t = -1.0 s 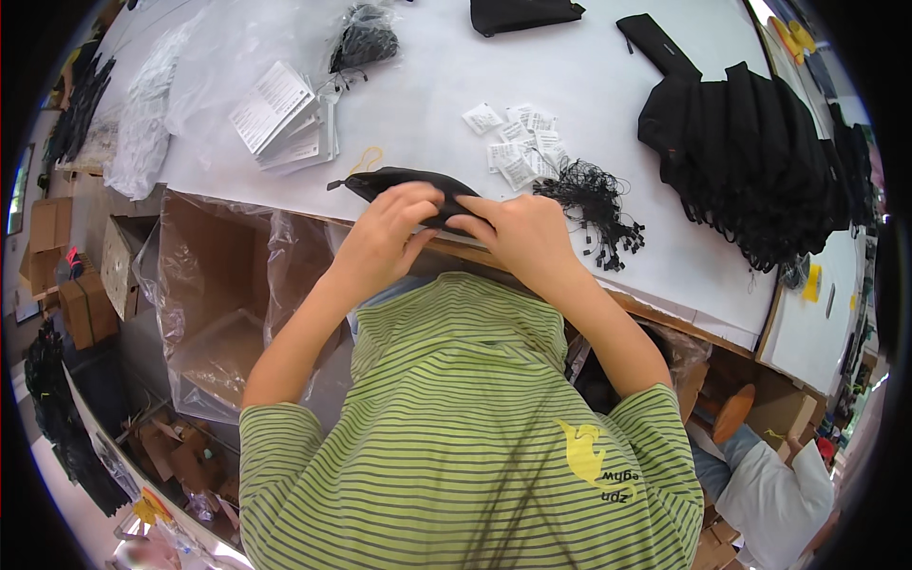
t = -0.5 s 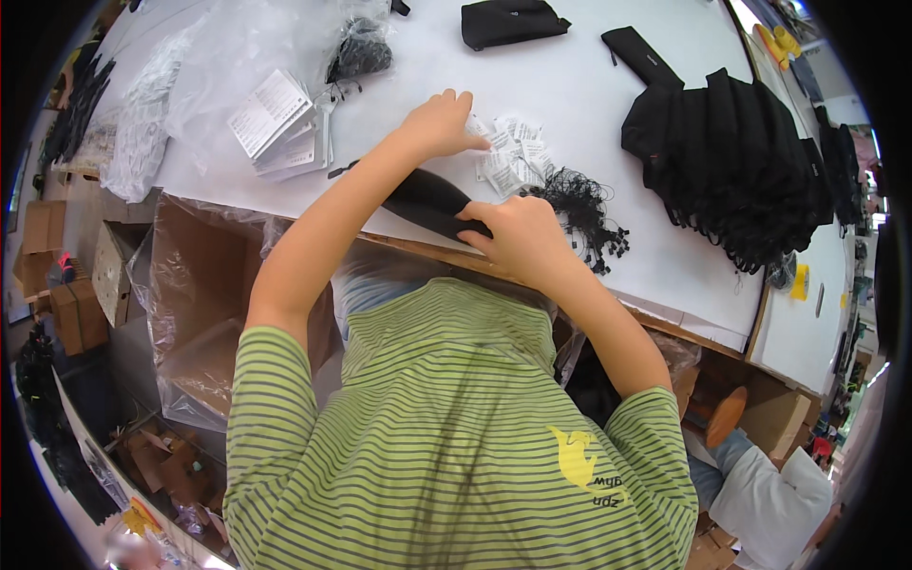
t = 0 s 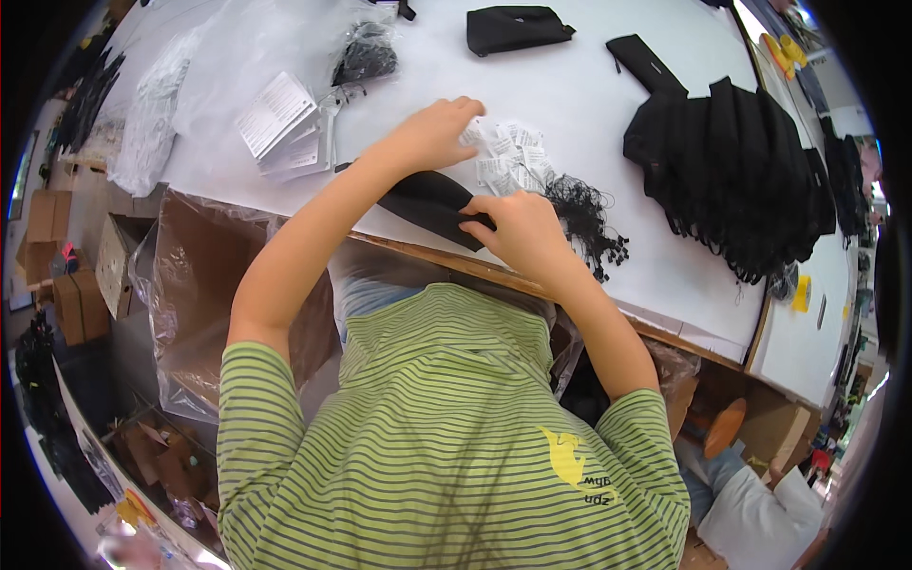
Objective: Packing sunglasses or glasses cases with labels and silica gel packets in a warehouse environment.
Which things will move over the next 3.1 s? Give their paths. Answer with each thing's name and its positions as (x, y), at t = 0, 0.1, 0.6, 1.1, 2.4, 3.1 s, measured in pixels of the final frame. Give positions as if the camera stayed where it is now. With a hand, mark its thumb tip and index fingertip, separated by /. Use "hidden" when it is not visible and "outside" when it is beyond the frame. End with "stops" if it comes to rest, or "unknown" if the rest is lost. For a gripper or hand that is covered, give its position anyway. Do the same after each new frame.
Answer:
black zippered glasses pouch: (425, 202) (431, 202) (433, 213) (406, 193) (417, 196) (462, 214)
small white silica gel packet: (475, 131) (487, 134) (449, 190) hidden hidden hidden
left hand: (476, 143)/(477, 118) (483, 143)/(488, 117) (442, 185)/(444, 170) (409, 207)/(412, 194) (408, 189)/(426, 189) (426, 208)/(379, 142)
right hand: (464, 228)/(470, 216) (466, 226)/(471, 214) (465, 232)/(471, 221) (473, 242)/(472, 232) (476, 280)/(484, 268) (543, 224)/(508, 224)

